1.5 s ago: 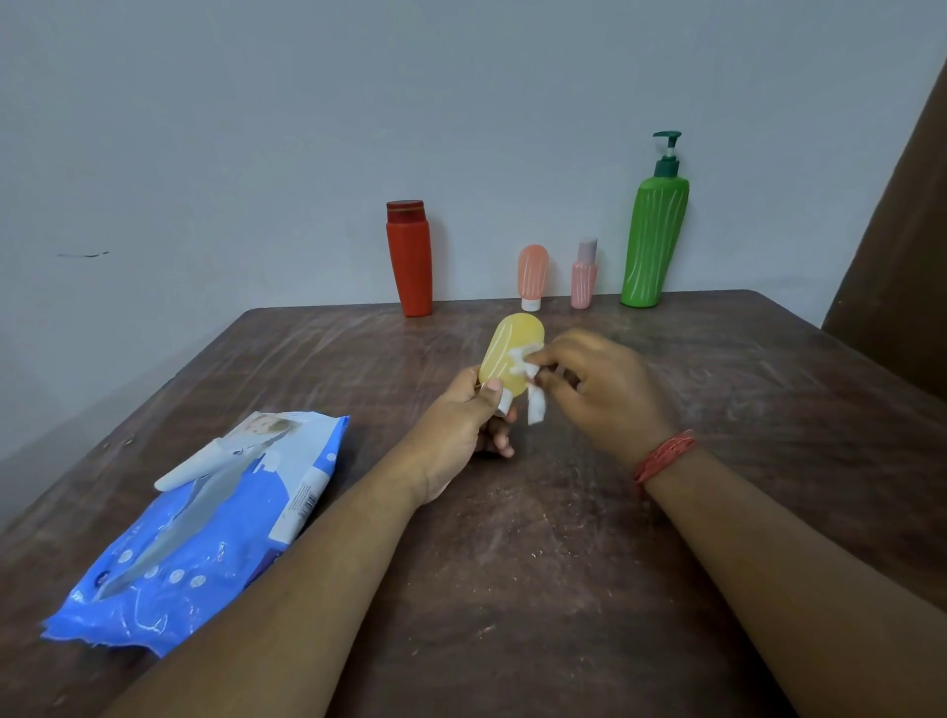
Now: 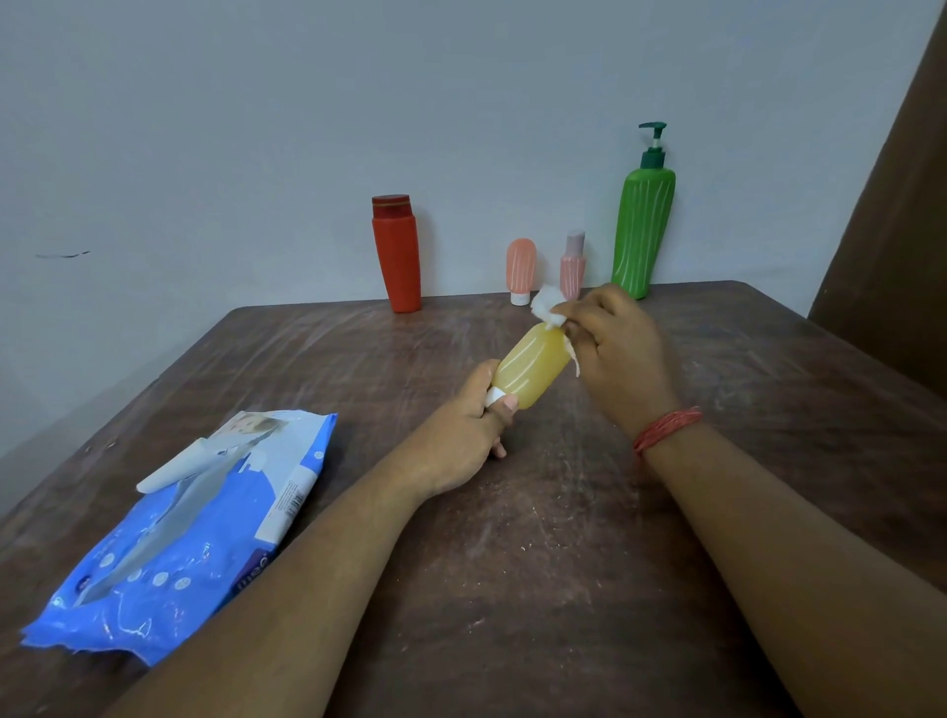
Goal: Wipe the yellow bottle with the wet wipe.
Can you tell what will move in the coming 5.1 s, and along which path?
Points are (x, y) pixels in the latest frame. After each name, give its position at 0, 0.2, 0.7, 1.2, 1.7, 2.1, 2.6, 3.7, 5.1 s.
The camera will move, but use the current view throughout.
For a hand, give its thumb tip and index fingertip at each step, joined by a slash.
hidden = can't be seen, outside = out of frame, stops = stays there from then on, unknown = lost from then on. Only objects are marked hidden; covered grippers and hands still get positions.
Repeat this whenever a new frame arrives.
yellow bottle with white cap: (528, 367) (528, 372) (530, 377) (534, 376) (549, 386) (517, 342) (504, 368) hidden (513, 345)
white wet wipe: (552, 312) (540, 323) (530, 329) (561, 338) (557, 343) (551, 371) (525, 328) (494, 355) (517, 337)
left hand: (514, 394)/(514, 365) (514, 394)/(516, 365) (516, 393)/(518, 365) (510, 393)/(517, 365) (504, 385)/(529, 383) (474, 359)/(496, 370) (497, 365)/(498, 373) (503, 387)/(502, 361) (502, 371)/(501, 372)
right hand: (568, 325)/(553, 312) (560, 335)/(542, 320) (554, 348)/(537, 336) (572, 334)/(562, 336) (562, 379)/(537, 360) (549, 356)/(543, 352) (530, 343)/(527, 338) (517, 379)/(503, 368) (524, 356)/(522, 350)

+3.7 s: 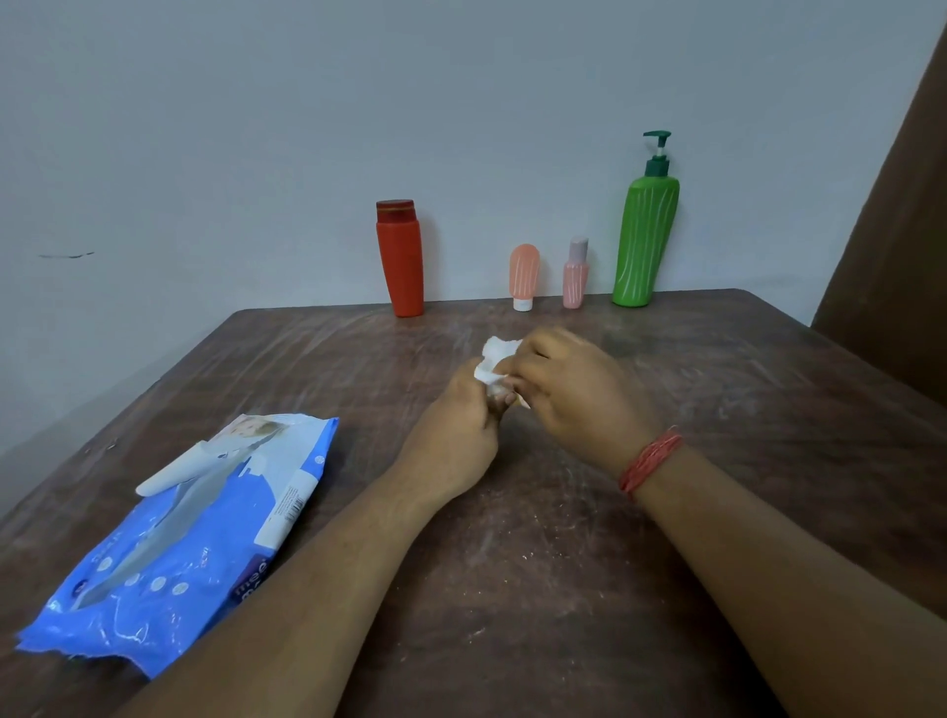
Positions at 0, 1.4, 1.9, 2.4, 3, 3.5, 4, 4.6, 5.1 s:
yellow bottle with white cap: hidden (516, 350) (520, 354) (522, 375) (524, 379) (529, 379) (514, 396) (519, 381) (512, 380)
white wet wipe: (497, 361) (520, 343) (508, 350) (521, 339) (525, 339) (533, 348) (500, 373) (538, 358) (523, 356)
left hand: (505, 393)/(504, 367) (505, 377)/(504, 378) (511, 383)/(506, 379) (514, 387)/(509, 381) (515, 391)/(510, 381) (510, 402)/(508, 382) (497, 403)/(495, 386) (494, 398)/(495, 371) (496, 399)/(493, 370)
right hand: (520, 385)/(506, 374) (527, 362)/(525, 356) (520, 374)/(517, 364) (534, 360)/(530, 348) (535, 362)/(529, 348) (554, 351)/(545, 345) (521, 375)/(510, 372) (549, 363)/(542, 361) (541, 366)/(530, 363)

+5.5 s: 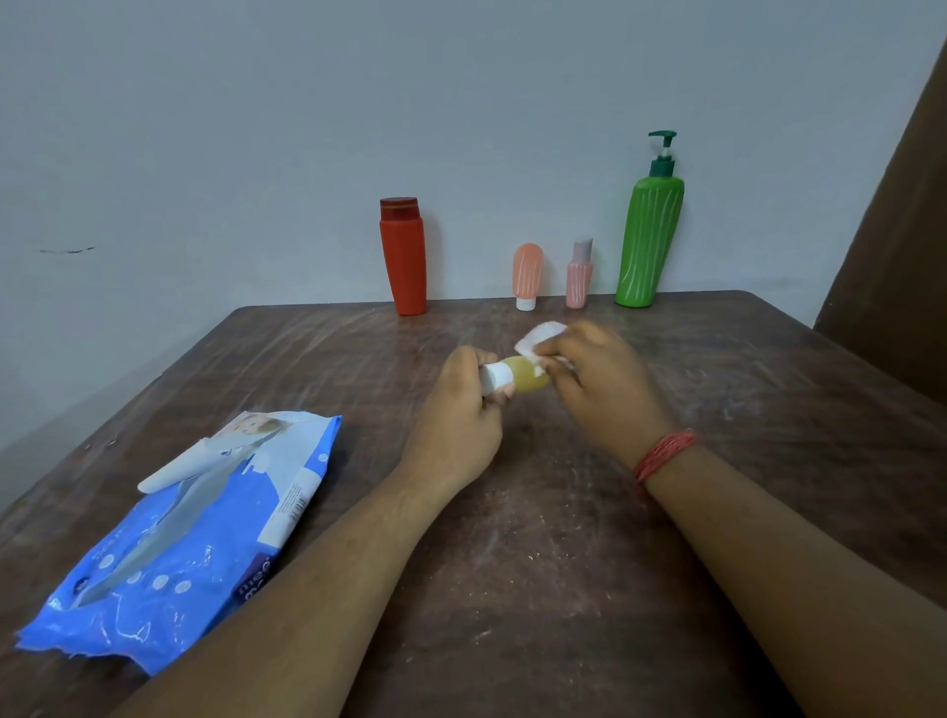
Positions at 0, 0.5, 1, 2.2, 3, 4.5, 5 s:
yellow bottle with white cap: (522, 373) (508, 376) (526, 355) (526, 357) (517, 344) (508, 333) (507, 336)
white wet wipe: (540, 340) (510, 342) (545, 315) (548, 324) (536, 332) (512, 369) (515, 369)
left hand: (507, 383)/(496, 363) (509, 373)/(494, 374) (507, 378)/(501, 381) (514, 389)/(501, 391) (505, 388)/(493, 389) (491, 381)/(485, 382) (488, 371)/(485, 381)
right hand: (547, 361)/(537, 354) (525, 370)/(516, 357) (567, 338)/(557, 322) (563, 344)/(550, 320) (553, 343)/(541, 325) (532, 368)/(526, 361) (533, 378)/(522, 367)

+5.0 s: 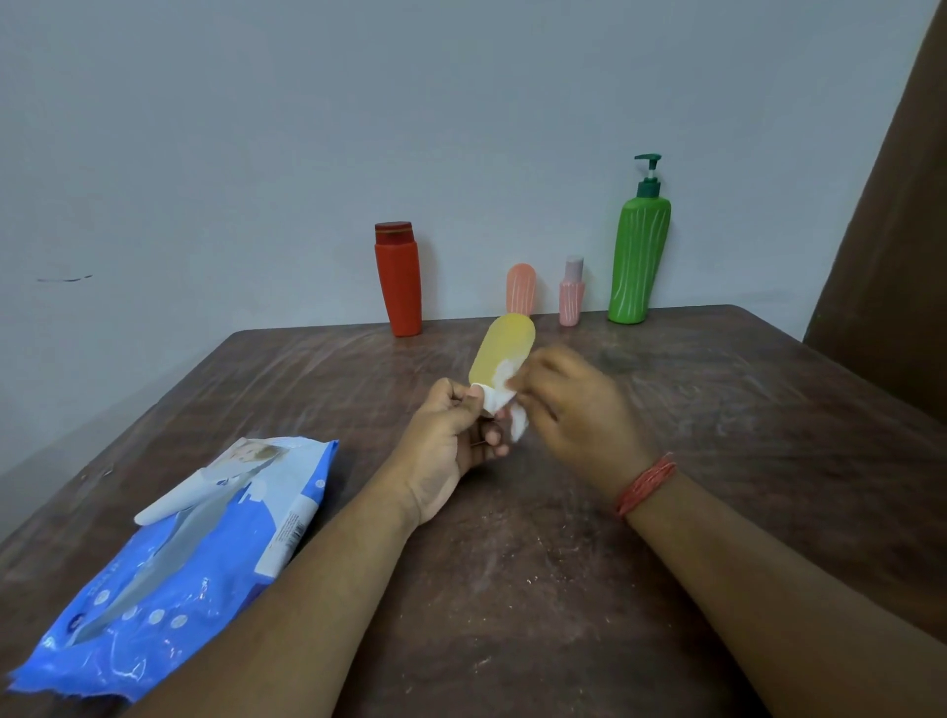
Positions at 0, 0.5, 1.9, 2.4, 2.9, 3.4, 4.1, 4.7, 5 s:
yellow bottle with white cap: (500, 358) (514, 371) (498, 362) (482, 349) (510, 347) (531, 353) (519, 377) (528, 380) (532, 392)
white wet wipe: (509, 391) (533, 368) (497, 434) (485, 386) (488, 386) (494, 387) (551, 349) (555, 343) (558, 369)
left hand: (482, 393)/(479, 403) (498, 404)/(488, 410) (477, 390)/(476, 401) (469, 381)/(502, 388) (482, 380)/(494, 392) (493, 388)/(494, 402) (486, 382)/(503, 398) (494, 391)/(514, 412) (496, 395)/(507, 411)
right hand: (527, 399)/(516, 388) (549, 372)/(536, 356) (497, 417)/(501, 413) (494, 398)/(486, 381) (499, 398)/(486, 380) (512, 412)/(496, 392) (559, 356)/(550, 335) (578, 338)/(564, 324) (563, 352)/(546, 347)

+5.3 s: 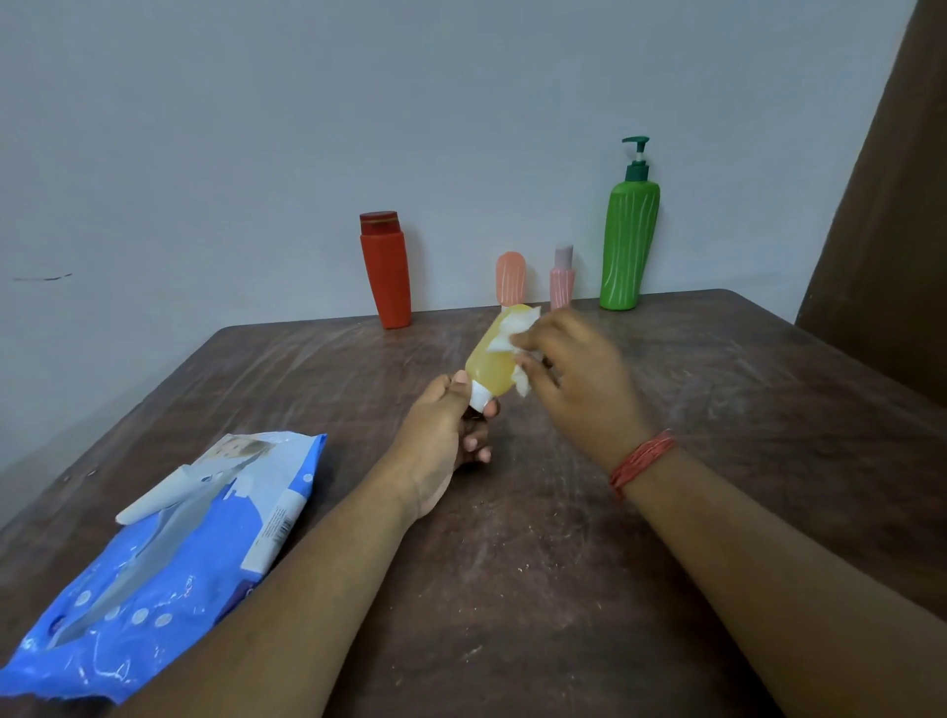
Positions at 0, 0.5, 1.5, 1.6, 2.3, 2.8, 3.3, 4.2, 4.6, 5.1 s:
yellow bottle with white cap: (496, 357) (494, 350) (487, 344) (486, 345) (506, 357) (496, 346) (510, 361) (492, 336) (505, 352) (505, 355)
white wet wipe: (515, 338) (503, 348) (475, 378) (489, 369) (546, 341) (512, 386) (549, 347) (507, 370) (516, 346) (534, 333)
right hand: (522, 358)/(513, 344) (512, 369)/(506, 360) (487, 403)/(479, 390) (502, 381)/(494, 371) (552, 338)/(550, 328) (512, 373)/(500, 379) (555, 330)/(544, 349) (504, 371)/(504, 377) (521, 363)/(514, 355) (545, 346)/(535, 331)

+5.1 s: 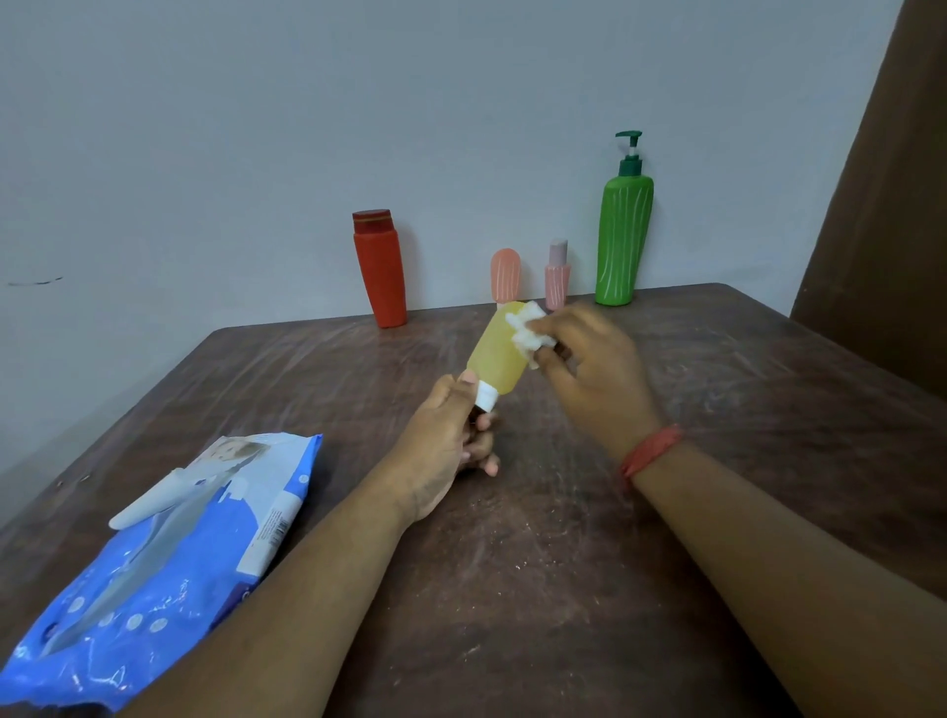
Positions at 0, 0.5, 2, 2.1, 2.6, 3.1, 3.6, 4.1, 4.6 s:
yellow bottle with white cap: (500, 352) (498, 353) (511, 350) (503, 342) (479, 337) (461, 332) (457, 329) (429, 349) (442, 345)
white wet wipe: (528, 330) (502, 348) (556, 336) (540, 344) (495, 377) (501, 377) (492, 373) (484, 373) (496, 373)
left hand: (476, 370)/(493, 385) (478, 369)/(490, 387) (482, 371)/(499, 386) (477, 369)/(500, 382) (467, 359)/(469, 384) (466, 359)/(480, 371) (462, 357)/(468, 364) (481, 372)/(485, 366) (482, 377)/(473, 352)
right hand: (540, 343)/(529, 328) (520, 360)/(502, 339) (553, 337)/(538, 344) (535, 343)/(522, 354) (491, 373)/(497, 381) (494, 373)/(489, 371) (488, 375)/(481, 375) (492, 369)/(477, 357) (509, 362)/(498, 369)

